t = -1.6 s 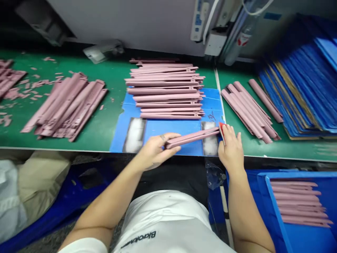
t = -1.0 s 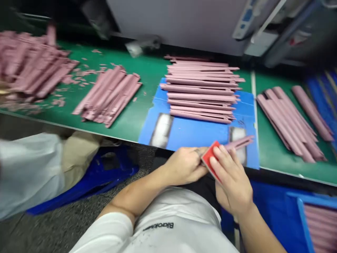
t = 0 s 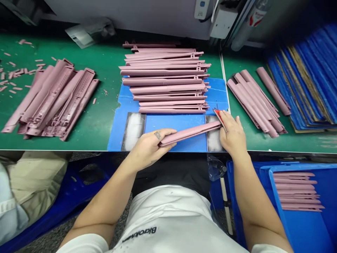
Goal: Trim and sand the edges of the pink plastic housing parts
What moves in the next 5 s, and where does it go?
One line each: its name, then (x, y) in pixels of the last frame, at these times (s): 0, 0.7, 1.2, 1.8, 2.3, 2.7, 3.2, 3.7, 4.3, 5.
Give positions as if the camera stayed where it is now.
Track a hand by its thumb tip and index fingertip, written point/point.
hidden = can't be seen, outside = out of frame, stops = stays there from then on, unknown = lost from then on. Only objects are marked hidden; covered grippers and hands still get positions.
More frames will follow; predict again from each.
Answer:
red sanding pad: (219, 117) (192, 128) (237, 124) (238, 124) (264, 150) (237, 134) (229, 131) (218, 133) (230, 127) (221, 126)
pink plastic housing part: (190, 133) (187, 141) (169, 120) stops
pink plastic housing part: hidden hidden (248, 105) (249, 109) (222, 140) (207, 138) (205, 147) (200, 146) (200, 140) (196, 146)
left hand: (176, 144)/(176, 130) (177, 152)/(177, 143) (150, 123)/(150, 113) (241, 88)/(240, 90) (198, 140)/(206, 130) (195, 150)/(195, 139) (196, 158)/(197, 147) (189, 156)/(191, 146) (189, 149)/(189, 137) (192, 157)/(191, 146)
right hand: (223, 127)/(219, 111) (206, 147)/(191, 131) (236, 134)/(237, 116) (240, 135)/(246, 118) (256, 151)/(267, 138) (237, 143)/(236, 126) (228, 146)/(225, 127) (231, 143)/(223, 127) (230, 137)/(227, 119) (223, 146)/(215, 128)

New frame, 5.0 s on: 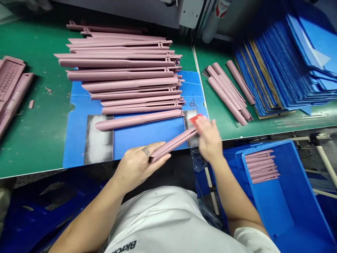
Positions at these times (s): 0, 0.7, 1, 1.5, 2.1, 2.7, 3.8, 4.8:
red sanding pad: (196, 120) (215, 119) (213, 119) (213, 118) (214, 118) (216, 126) (202, 120) (213, 119)
pink plastic housing part: (175, 143) (174, 130) (143, 106) (143, 107) (143, 107) (143, 107) (143, 107) hidden
pink plastic housing part: (227, 101) (227, 101) (227, 101) (227, 101) (228, 105) (188, 134) (174, 136) (146, 98)
left hand: (170, 157)/(168, 146) (151, 141)/(150, 127) (126, 118)/(123, 101) (150, 120)/(155, 96) (218, 84)/(217, 84) (176, 144)/(175, 132) (162, 150)/(164, 134) (112, 113)/(113, 99)
right hand: (200, 139)/(191, 122) (215, 128)/(214, 111) (214, 128)/(213, 112) (215, 128)/(215, 111) (216, 130)/(216, 113) (215, 138)/(215, 119) (202, 135)/(197, 115) (215, 129)/(212, 113)

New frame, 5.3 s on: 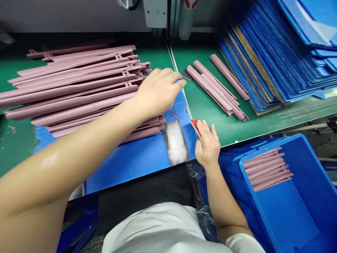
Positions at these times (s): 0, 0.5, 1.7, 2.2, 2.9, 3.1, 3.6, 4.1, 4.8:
red sanding pad: (196, 127) (204, 134) (187, 132) (190, 132) (178, 133) (166, 137) (201, 122) (201, 122) (223, 145)
pink plastic housing part: (209, 90) (205, 99) (151, 163) (148, 158) (154, 162) (152, 159) (86, 126) hidden hidden
pink plastic housing part: hidden (222, 97) (222, 97) (222, 97) (222, 97) (222, 97) (222, 97) (222, 97) (170, 135)
left hand: (179, 91)/(186, 84) (181, 96)/(181, 92) (131, 188)/(132, 169) (126, 181)/(130, 164) (137, 183)/(141, 166) (134, 181)/(140, 167) (58, 142)/(63, 125) (194, 89)/(200, 85) (150, 149)/(151, 132)
right hand: (200, 139)/(195, 121) (209, 142)/(204, 126) (188, 149)/(175, 129) (199, 141)/(188, 124) (183, 151)/(167, 133) (182, 154)/(163, 140) (204, 133)/(200, 115) (205, 134)/(200, 115) (220, 148)/(218, 130)

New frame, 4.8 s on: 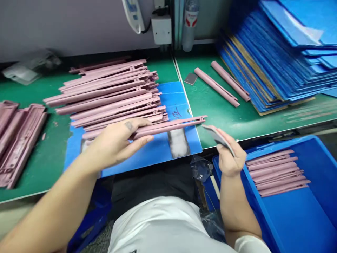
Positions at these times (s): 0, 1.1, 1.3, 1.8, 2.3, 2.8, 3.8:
red sanding pad: (219, 138) (195, 126) (193, 127) (180, 130) (206, 126) (200, 122) (227, 136)
pink plastic housing part: (168, 126) (149, 145) (154, 145) (151, 154) (112, 125) (139, 113) hidden
pink plastic housing part: (216, 87) (216, 87) (216, 87) (216, 87) (216, 87) (216, 87) (165, 131)
left hand: (151, 137)/(153, 124) (133, 158)/(137, 146) (140, 160)/(143, 147) (139, 168)/(143, 157) (84, 144)/(81, 131) (132, 122)/(136, 111) (144, 143)/(144, 127)
right hand: (216, 142)/(213, 124) (201, 136)/(194, 119) (199, 137)/(190, 121) (184, 148)/(170, 128) (210, 133)/(204, 116) (206, 134)/(201, 116) (227, 142)/(226, 122)

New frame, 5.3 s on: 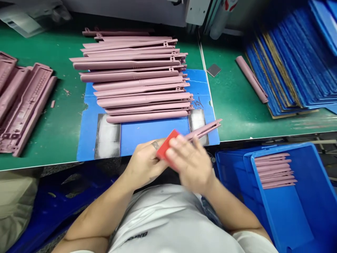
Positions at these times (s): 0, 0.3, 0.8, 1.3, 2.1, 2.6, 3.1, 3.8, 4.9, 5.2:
red sanding pad: (168, 146) (174, 148) (225, 119) (221, 118) (226, 117) (220, 119) (182, 127) (183, 125) (237, 106) (239, 107)
pink plastic housing part: (193, 136) (191, 136) (169, 103) hidden hidden hidden hidden hidden hidden hidden
pink plastic housing part: (251, 79) (251, 79) (251, 79) (251, 79) (257, 102) (197, 130) (179, 141) (175, 137) (135, 100) (142, 93)
left hand: (175, 151)/(178, 143) (172, 151)/(174, 140) (145, 120)/(145, 107) (188, 92)/(196, 82) (242, 92)/(240, 89) (184, 141)/(184, 127) (175, 153)/(180, 144) (165, 151)/(168, 139) (104, 119)/(104, 104) (117, 111)/(114, 92)
right hand: (190, 153)/(178, 139) (197, 151)/(188, 134) (226, 130)/(225, 112) (224, 129)/(224, 112) (229, 129)/(233, 113) (222, 131)/(221, 112) (198, 144)/(186, 126) (188, 146)/(180, 125) (222, 111)/(233, 100) (169, 136)/(168, 127)

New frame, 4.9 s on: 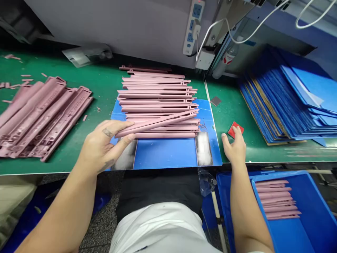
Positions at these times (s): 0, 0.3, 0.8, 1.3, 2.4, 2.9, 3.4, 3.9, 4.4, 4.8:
pink plastic housing part: (163, 135) (163, 135) (173, 135) (175, 116) hidden hidden hidden hidden hidden hidden
pink plastic housing part: (157, 122) (161, 117) hidden hidden hidden hidden hidden hidden hidden hidden
stack of pink housing parts: (158, 102) (158, 102) (164, 107) (164, 93) (164, 81) (166, 84) (165, 88) stops
small metal trimming knife: hidden hidden hidden hidden hidden hidden hidden outside (145, 124) (146, 146)
left hand: (131, 135)/(133, 124) (139, 129)/(141, 115) (155, 140)/(162, 113) (157, 118)/(168, 95) (165, 103)/(173, 79) (167, 111)/(174, 99) (134, 144)/(134, 130) (134, 149)/(135, 136) (129, 148)/(132, 137) (139, 149)/(143, 145)
right hand: (223, 134)/(231, 125) (179, 153)/(178, 145) (170, 133)/(165, 138) (174, 105)/(166, 112) (171, 97)/(172, 107) (187, 121)/(188, 125) (196, 32)/(189, 36) outside (146, 130)/(144, 130) (151, 153)/(145, 145)

